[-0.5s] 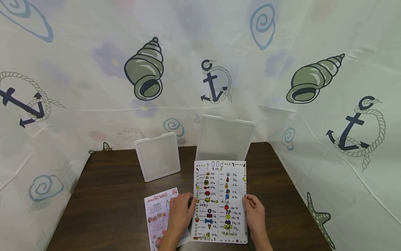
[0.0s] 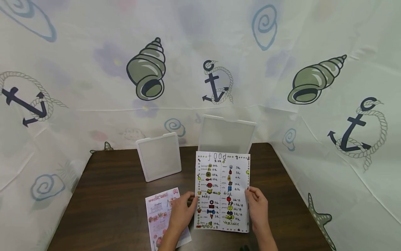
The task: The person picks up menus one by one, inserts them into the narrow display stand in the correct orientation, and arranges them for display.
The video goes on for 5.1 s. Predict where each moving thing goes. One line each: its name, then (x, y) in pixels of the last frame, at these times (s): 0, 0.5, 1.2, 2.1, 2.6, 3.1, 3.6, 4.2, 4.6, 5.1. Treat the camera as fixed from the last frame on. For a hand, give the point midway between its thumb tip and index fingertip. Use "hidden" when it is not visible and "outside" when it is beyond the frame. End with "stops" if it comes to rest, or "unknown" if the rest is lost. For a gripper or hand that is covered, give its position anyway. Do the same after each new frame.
hand-drawn white food menu: (222, 191) (223, 182) (223, 169) (232, 144) (239, 131) (240, 117) (241, 105) (243, 92) (243, 85) (245, 81)
left hand: (193, 196) (193, 190) (192, 176) (200, 167) (204, 153) (203, 141) (201, 127) (203, 114) (204, 108) (205, 105)
right hand: (240, 188) (241, 178) (238, 173) (248, 148) (254, 138) (254, 125) (254, 115) (256, 102) (258, 96) (259, 92)

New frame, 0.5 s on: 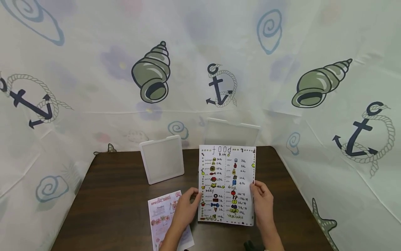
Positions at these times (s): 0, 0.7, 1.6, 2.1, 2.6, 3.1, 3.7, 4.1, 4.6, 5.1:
hand-drawn white food menu: (226, 185) (226, 172) (235, 147) (243, 134) (244, 120) (245, 108) (248, 95) (247, 88) (249, 84) (248, 84)
left hand: (197, 193) (196, 179) (203, 169) (208, 156) (206, 144) (205, 130) (207, 117) (208, 111) stops
right hand: (245, 181) (242, 176) (251, 151) (258, 141) (259, 128) (258, 118) (260, 105) (263, 99) (264, 95) (262, 94)

